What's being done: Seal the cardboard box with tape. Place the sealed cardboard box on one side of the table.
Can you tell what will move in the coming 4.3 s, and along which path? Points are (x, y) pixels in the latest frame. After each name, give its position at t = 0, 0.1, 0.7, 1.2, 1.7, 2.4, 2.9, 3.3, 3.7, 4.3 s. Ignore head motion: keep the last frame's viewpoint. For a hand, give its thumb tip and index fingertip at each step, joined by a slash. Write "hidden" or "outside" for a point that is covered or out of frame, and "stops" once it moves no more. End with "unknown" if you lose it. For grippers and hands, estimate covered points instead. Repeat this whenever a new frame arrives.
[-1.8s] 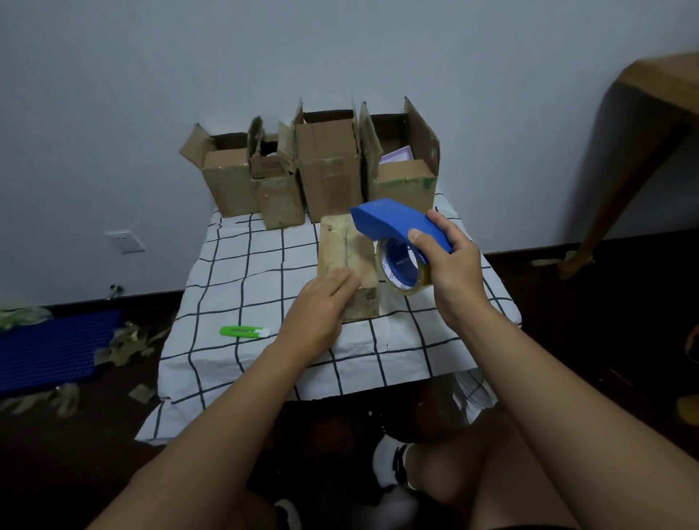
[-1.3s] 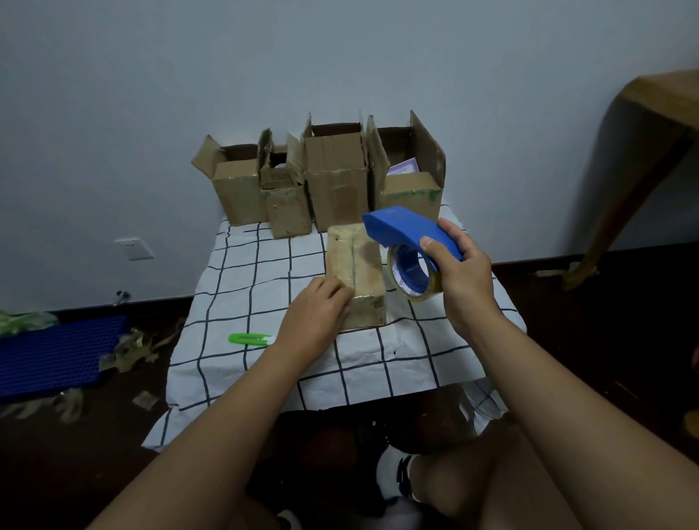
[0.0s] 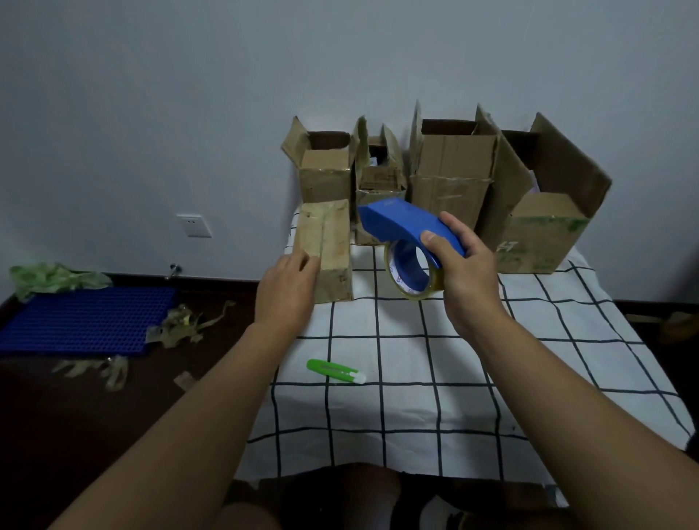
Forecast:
blue tape dispenser: (407, 232) (408, 233) (480, 255) (444, 232) (401, 117) outside outside (348, 5) (329, 60) (326, 79)
left hand: (301, 284)/(310, 269) (303, 288)/(312, 271) (351, 319)/(354, 285) (361, 290)/(348, 245) (329, 204)/(311, 176) (191, 20)/outside (229, 27)/(254, 15) (266, 82)/(290, 74) (273, 131)/(293, 130) (283, 138)/(299, 137)
right hand: (425, 232)/(442, 212) (426, 233)/(443, 213) (517, 259)/(547, 217) (465, 237)/(484, 206) (421, 119)/(439, 98) outside outside (350, 8)/outside (325, 57)/(351, 56) (320, 74)/(348, 80)

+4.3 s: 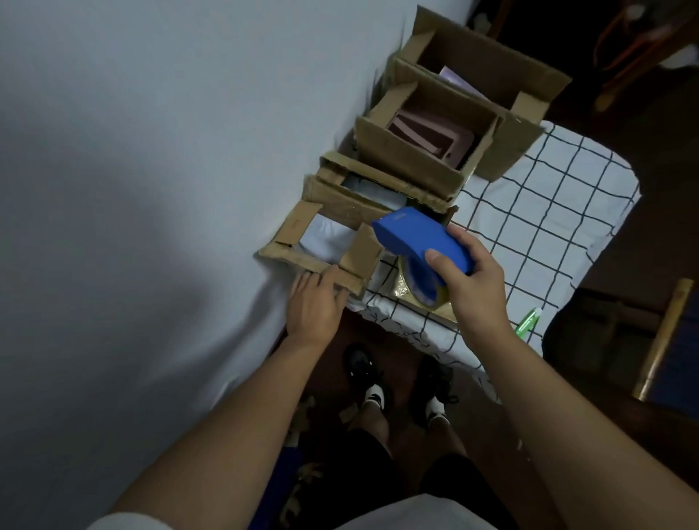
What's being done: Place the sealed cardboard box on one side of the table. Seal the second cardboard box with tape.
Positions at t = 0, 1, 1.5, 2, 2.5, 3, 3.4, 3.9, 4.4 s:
blue tape dispenser: (419, 243) outside outside outside (682, 152) outside (650, 98) (597, 137) (674, 136)
cardboard box with white label: (325, 243) (517, 282) (583, 236) (543, 231) (544, 225) (560, 219) (542, 219) (545, 216) (552, 224)
left hand: (343, 291)/(333, 270) (632, 358)/(578, 317) (663, 289)/(628, 252) (593, 284)/(570, 255) (618, 268)/(577, 248) (624, 257)/(584, 240) (609, 222)/(568, 225) (579, 214)/(548, 211) (593, 246)/(576, 236)
right hand: (430, 251)/(446, 226) outside outside outside outside outside (671, 92)/(660, 66) (631, 123)/(615, 104) outside/(689, 106)

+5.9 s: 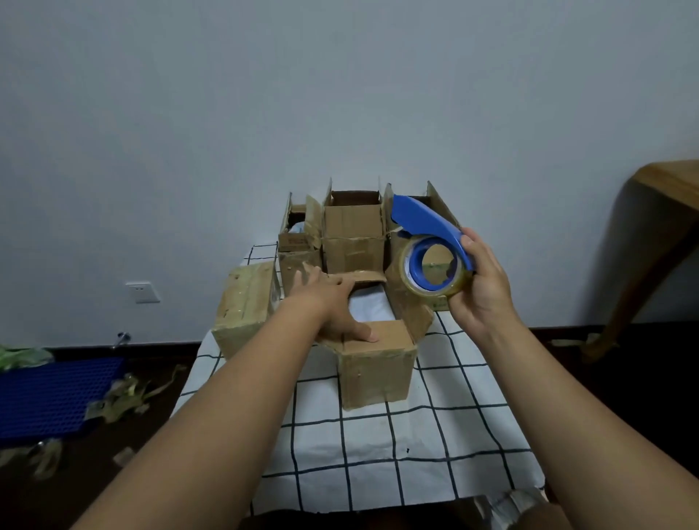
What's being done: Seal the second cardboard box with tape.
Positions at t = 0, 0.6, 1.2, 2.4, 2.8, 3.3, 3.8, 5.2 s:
blue tape dispenser: (428, 229) (416, 242) (444, 236) (434, 237) (387, 266) (380, 275) (367, 286) (398, 300)
cardboard box with white label: (374, 341) (378, 342) (376, 345) (359, 354) (365, 361) stops
left hand: (378, 335)/(354, 275) (350, 268)/(334, 240) (402, 280)/(385, 277) (329, 363)/(361, 329) (329, 357)/(358, 328) (312, 274)/(345, 305) (307, 294)/(319, 293) (304, 309)/(307, 317)
right hand: (457, 241)/(455, 233) (442, 256)/(430, 251) (470, 250)/(464, 250) (468, 251)/(461, 242) (419, 270)/(409, 251) (409, 278)/(396, 260) (398, 283)/(385, 264) (419, 281)/(403, 268)

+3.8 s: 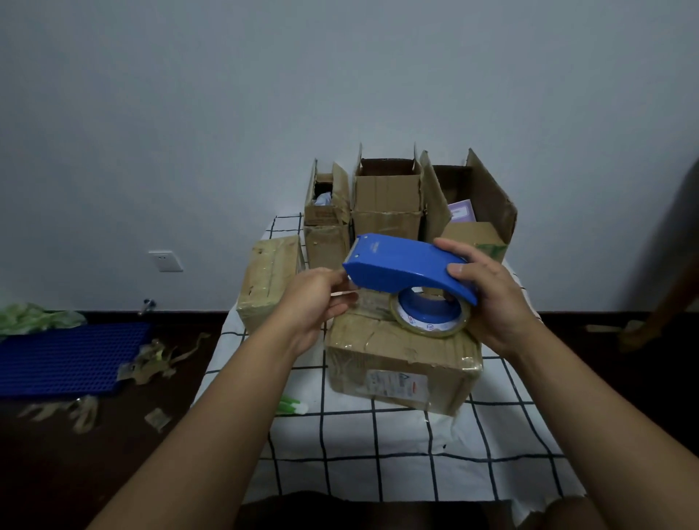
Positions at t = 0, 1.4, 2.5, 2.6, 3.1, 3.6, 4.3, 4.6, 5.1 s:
blue tape dispenser: (411, 271) (447, 288) (417, 290) (416, 292) (416, 294) (417, 294) (419, 295) (431, 295) (486, 306)
left hand: (340, 276)/(353, 276) (337, 293)/(340, 302) (322, 299)/(329, 312) (325, 302)/(331, 316) (337, 306)/(347, 326) (335, 295)/(336, 289) (412, 364)/(368, 289) (406, 359)/(364, 292) (416, 368)/(368, 295)
right hand: (448, 270)/(433, 247) (473, 268)/(455, 253) (438, 269)/(420, 256) (438, 269)/(421, 256) (441, 272)/(424, 260) (444, 271)/(427, 258) (445, 272)/(429, 259) (455, 270)/(437, 259) (515, 282)/(489, 273)

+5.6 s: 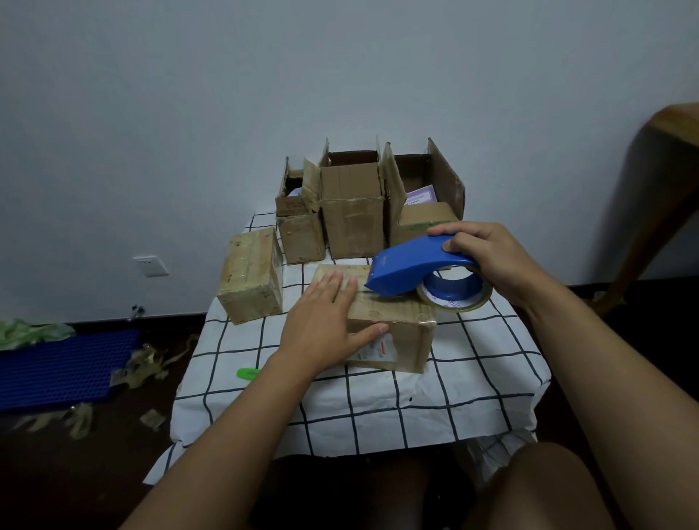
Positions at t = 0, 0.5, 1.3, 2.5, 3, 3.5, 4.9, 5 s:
blue tape dispenser: (424, 266) (423, 265) (465, 270) (479, 283) (514, 295) (506, 301) (492, 329) (495, 322)
left hand: (385, 323)/(353, 270) (408, 327)/(370, 266) (408, 325)/(383, 273) (441, 323)/(413, 280) (443, 323)/(430, 279) (441, 322)/(434, 281) (440, 324)/(443, 293) (441, 324)/(443, 294)
right hand: (445, 242)/(426, 234) (447, 240)/(429, 234) (488, 251)/(470, 242) (509, 274)/(491, 256) (540, 281)/(527, 266) (523, 283)/(512, 270) (490, 310)/(477, 296) (504, 311)/(488, 294)

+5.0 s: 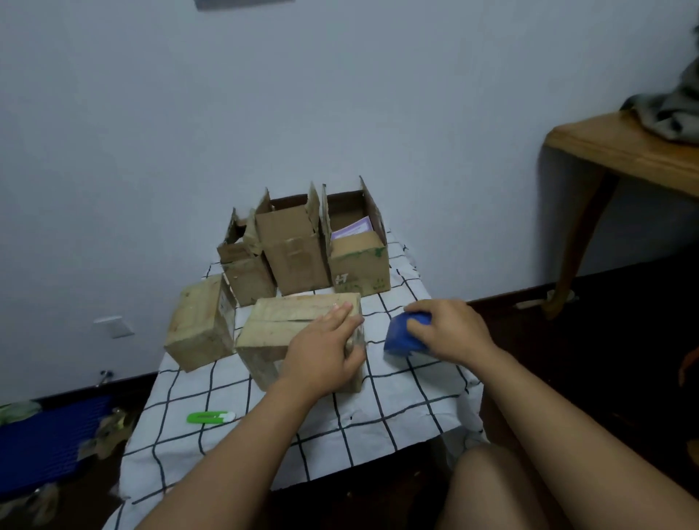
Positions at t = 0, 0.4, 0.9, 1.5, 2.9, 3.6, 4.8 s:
blue tape dispenser: (408, 332) (414, 323) (406, 301) (402, 304) (371, 284) (262, 271) (404, 276)
cardboard box with white label: (298, 339) (299, 338) (311, 324) (306, 333) (304, 332) (302, 332) (302, 318)
left hand: (360, 342)/(362, 314) (362, 314)/(346, 302) (336, 340)/(322, 307) (322, 362)/(316, 324) (298, 354)/(289, 310) (293, 345)/(270, 323) (347, 327)/(340, 303)
right hand: (411, 322)/(403, 309) (421, 309)/(418, 296) (420, 286)/(414, 272) (418, 287)/(414, 273) (394, 270)/(389, 259) (275, 261)/(279, 247) (422, 271)/(428, 258)

